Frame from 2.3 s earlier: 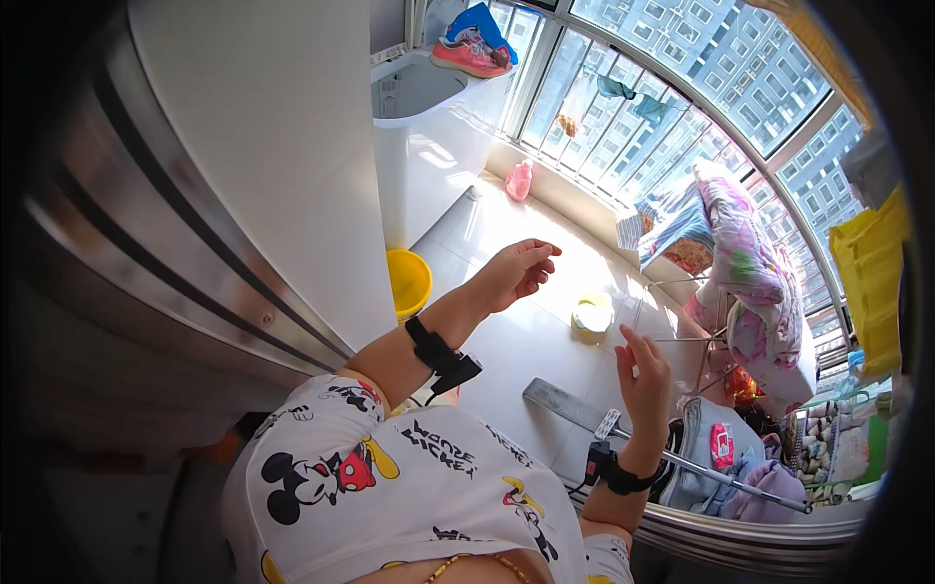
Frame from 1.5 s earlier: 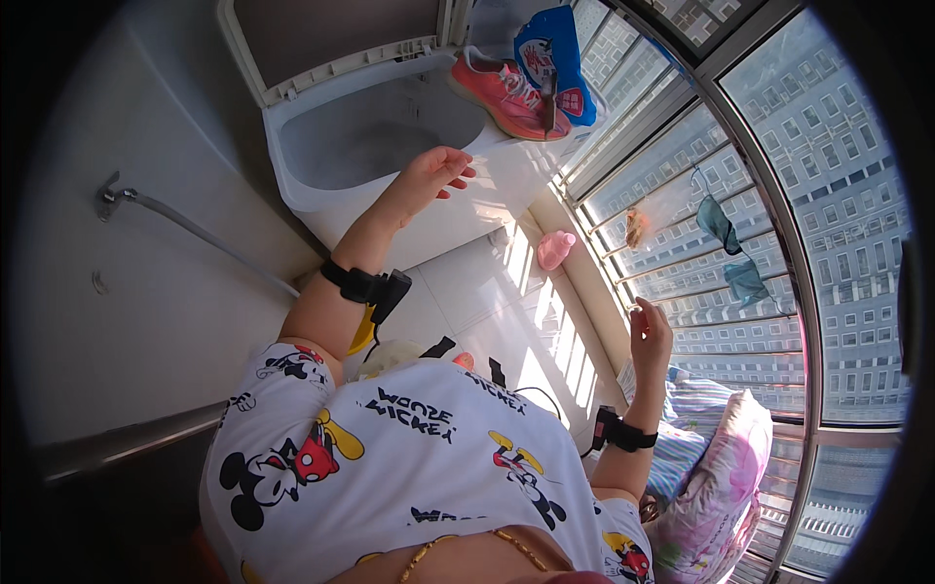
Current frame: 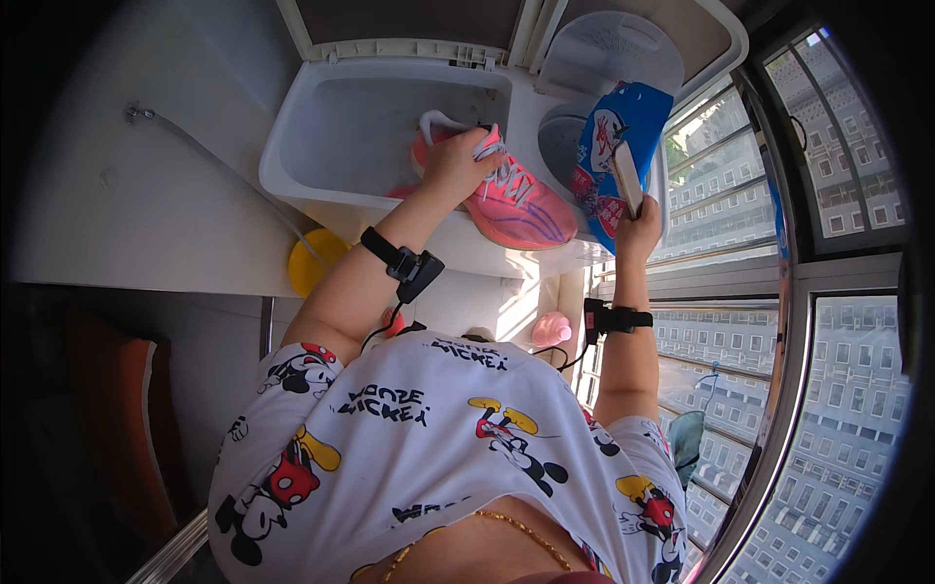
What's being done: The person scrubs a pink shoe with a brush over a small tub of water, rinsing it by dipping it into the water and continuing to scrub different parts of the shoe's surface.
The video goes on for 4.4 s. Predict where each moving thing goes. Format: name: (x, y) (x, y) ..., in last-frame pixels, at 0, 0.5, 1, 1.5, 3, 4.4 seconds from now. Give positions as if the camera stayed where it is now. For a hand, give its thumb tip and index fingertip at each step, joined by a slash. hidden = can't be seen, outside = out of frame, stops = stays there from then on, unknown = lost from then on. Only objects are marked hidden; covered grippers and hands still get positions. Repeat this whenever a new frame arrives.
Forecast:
pink running shoe: (500, 187) (497, 167) (478, 202) (511, 197) (533, 156) (498, 132)
wooden scrub brush: (628, 181) (714, 141) (633, 120) (693, 84) outside (720, 164)
blue detergent bag: (617, 158) (392, 16) (298, 172) (363, 109) outside (665, 9)
left hand: (501, 152)/(484, 137) (517, 160)/(522, 143) (499, 179)/(505, 171) (535, 175)/(541, 165) (556, 133)/(564, 118) (500, 123)/(503, 96)
right hand: (627, 202)/(635, 194) (749, 196)/(740, 166) (736, 173)/(724, 116) (763, 156)/(747, 95) (795, 90)/(762, 35) (703, 148)/(733, 143)

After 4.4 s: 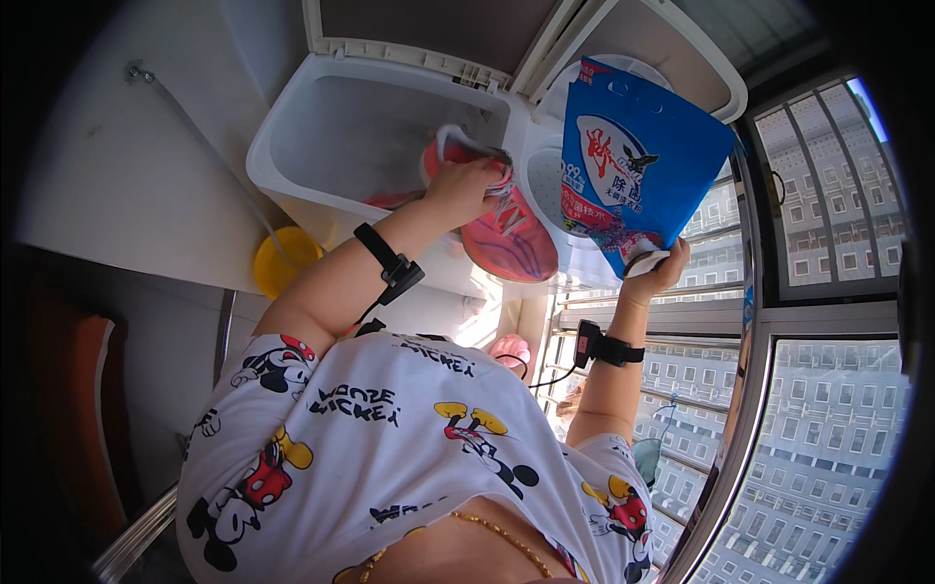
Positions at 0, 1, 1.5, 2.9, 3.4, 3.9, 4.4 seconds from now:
pink running shoe: (491, 210) (467, 199) (428, 197) (452, 217) stops
wooden scrub brush: (647, 263) (600, 197) (482, 139) (475, 183) (480, 185) (471, 180) (464, 172)
blue detergent bag: (634, 164) (567, 171) (580, 178) stops
left hand: (489, 198)/(495, 175) (480, 180)/(480, 159) (437, 181)/(442, 169) (452, 196)/(452, 193) (460, 206)/(464, 198) stops
right hand: (644, 230)/(667, 227) (574, 217)/(578, 225) (457, 143)/(455, 151) (485, 202)/(478, 181) (490, 203)/(486, 186) (479, 194)/(474, 175) (471, 188)/(470, 167)

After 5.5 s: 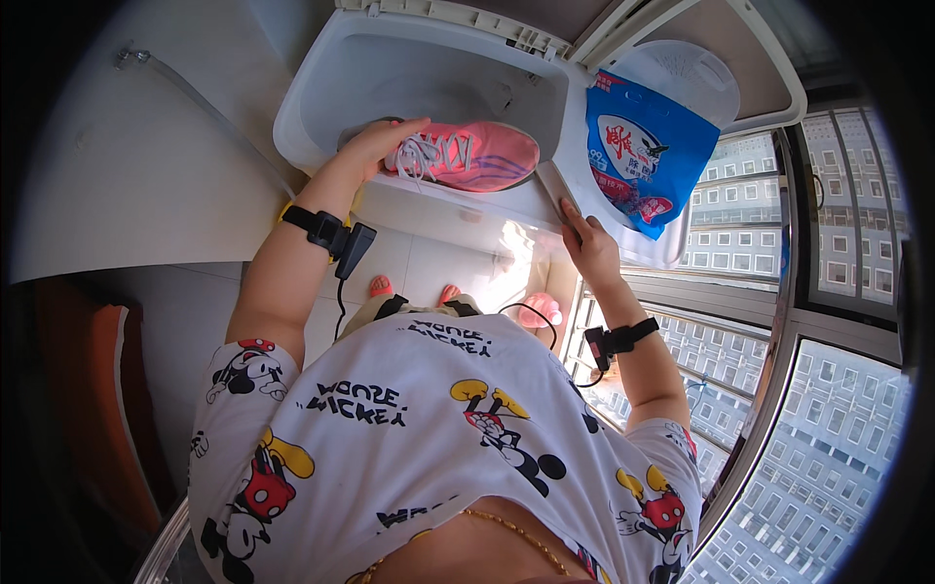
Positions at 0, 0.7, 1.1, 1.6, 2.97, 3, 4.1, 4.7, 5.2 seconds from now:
pink running shoe: (450, 155) (434, 124) (422, 126) (427, 137) (423, 140) (428, 141) (390, 19) (393, 59) (424, 141)
wooden scrub brush: (562, 201) (470, 121) (454, 130) (450, 138) (424, 131) (429, 121) (478, 149) (484, 135) (466, 132)
left hand: (451, 127)/(448, 132) (460, 139)/(451, 117) (448, 141)/(442, 118) (457, 147)/(446, 123) (444, 144)/(435, 117) (443, 143)/(433, 116) (360, 23)/(351, 13) (394, 66)/(365, 41) (438, 128)/(427, 105)
right hand: (578, 231)/(579, 203) (476, 132)/(472, 104) (456, 147)/(454, 119) (449, 151)/(446, 124) (437, 144)/(436, 116) (438, 136)/(439, 109) (455, 167)/(458, 171) (485, 130)/(479, 135) (474, 164)/(475, 130)

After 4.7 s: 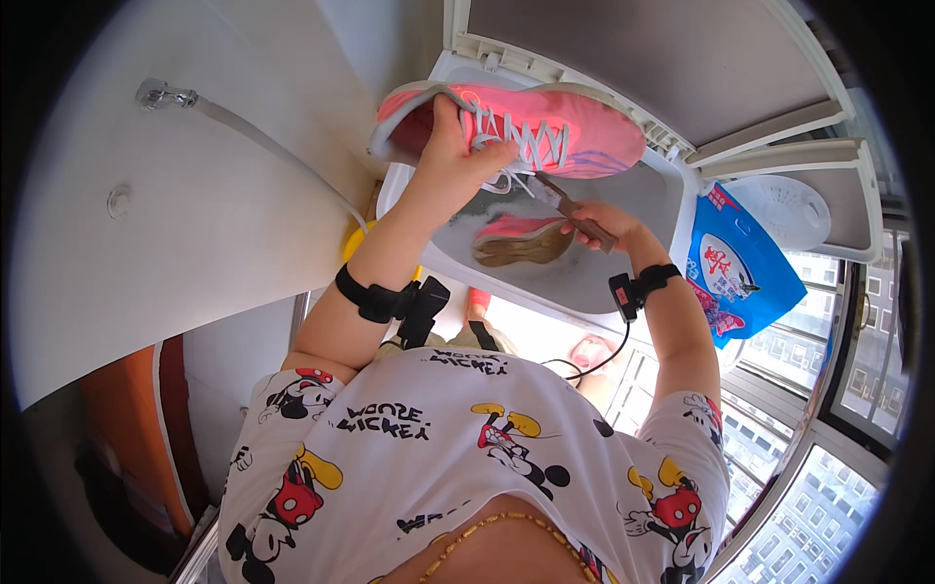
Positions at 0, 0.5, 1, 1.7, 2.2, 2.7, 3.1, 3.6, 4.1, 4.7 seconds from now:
pink running shoe: (511, 131) (513, 211) (493, 216) (505, 226) (507, 223) (513, 222) (514, 219) (523, 221) (514, 224) (554, 231)
wooden scrub brush: (570, 210) (567, 226) (525, 221) (522, 213) (515, 206) (509, 192) (528, 210) (536, 203) (568, 254) (649, 232)
left hand: (513, 142)/(480, 97) (530, 202)/(523, 173) (517, 213)/(516, 189) (528, 252)/(525, 234) (530, 250)/(525, 242) (535, 252)/(529, 244) (539, 255)/(529, 252) (540, 258)/(537, 245) (536, 255)/(533, 241) (565, 227)/(568, 219)
right hand: (573, 206)/(564, 209) (567, 262)/(576, 227) (530, 250)/(530, 217) (535, 232)/(528, 205) (533, 230)/(520, 207) (526, 216)/(516, 192) (543, 236)/(532, 213) (547, 223)/(537, 199) (564, 261)/(563, 244) (633, 249)/(644, 223)

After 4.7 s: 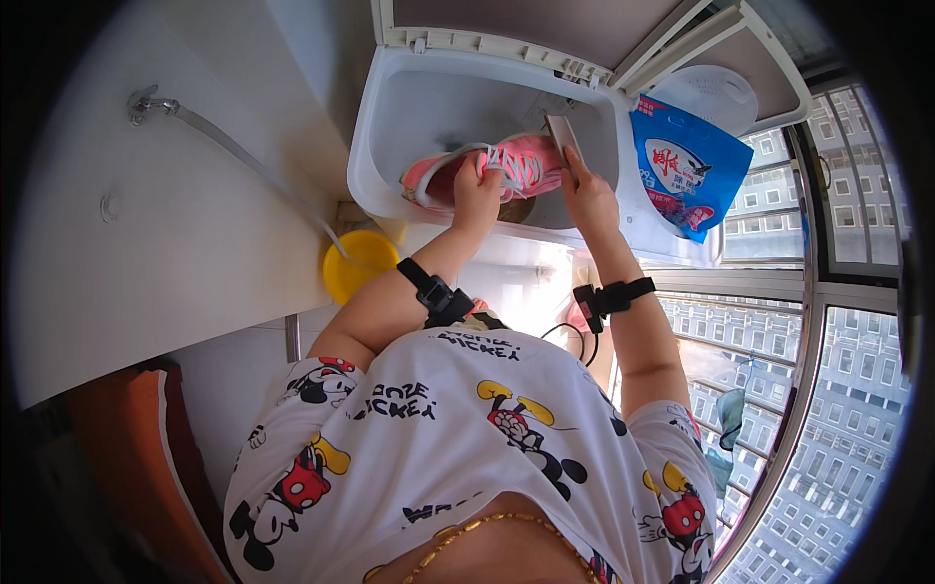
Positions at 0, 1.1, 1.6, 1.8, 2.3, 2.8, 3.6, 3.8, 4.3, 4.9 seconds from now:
pink running shoe: (489, 169) (469, 139) (481, 127) (485, 132) (531, 128) (478, 124) (496, 141) (506, 140) (511, 141) (523, 147)
wooden scrub brush: (570, 152) (559, 103) (541, 113) (574, 100) (602, 130) (549, 133) (516, 81) (530, 141) (542, 143) (560, 96)
left hand: (498, 163)/(499, 157) (475, 129)/(477, 116) (455, 110)/(459, 99) (455, 115)/(464, 105) (504, 145)/(511, 124) (478, 144)/(469, 121) (504, 156)/(501, 144) (503, 157)/(499, 145) (511, 163)/(508, 152) (522, 167)/(521, 158)
right hand: (561, 169)/(563, 146) (559, 134)/(562, 102) (549, 147)/(545, 117) (567, 130)/(573, 97) (577, 124)/(612, 111) (540, 178)/(546, 136) (513, 101)/(507, 74) (529, 164)/(522, 133) (540, 174)/(533, 144) (558, 121)/(553, 89)

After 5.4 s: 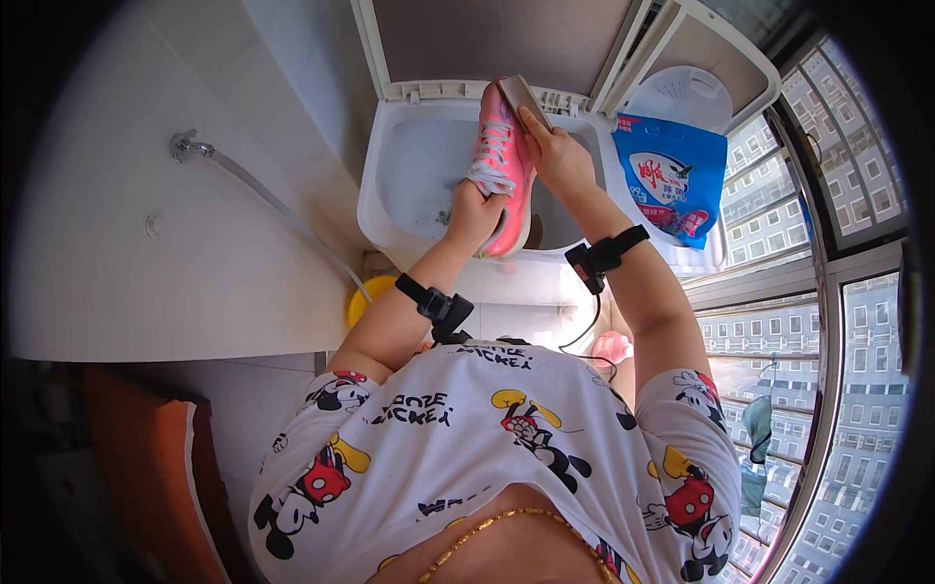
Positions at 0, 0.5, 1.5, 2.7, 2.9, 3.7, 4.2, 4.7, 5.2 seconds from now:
pink running shoe: (503, 166) (504, 166) (498, 167) (484, 167) (462, 171) (451, 175) (443, 179) (443, 177) (426, 196)
wooden scrub brush: (529, 112) (521, 125) (525, 183) (541, 111) (525, 171) (464, 153) (455, 153) (485, 138) (501, 211)
left hand: (507, 188)/(502, 181) (502, 187)/(500, 178) (498, 189)/(495, 181) (489, 189)/(482, 182) (475, 186)/(468, 174) (463, 198)/(461, 178) (461, 198)/(458, 180) (453, 196)/(447, 182) (466, 207)/(457, 200)
right hand: (529, 139)/(521, 111) (524, 150)/(519, 121) (524, 214)/(516, 182) (533, 119)/(536, 90) (524, 195)/(525, 151) (466, 178)/(462, 147) (461, 177)/(454, 147) (479, 163)/(488, 127) (480, 221)/(493, 178)

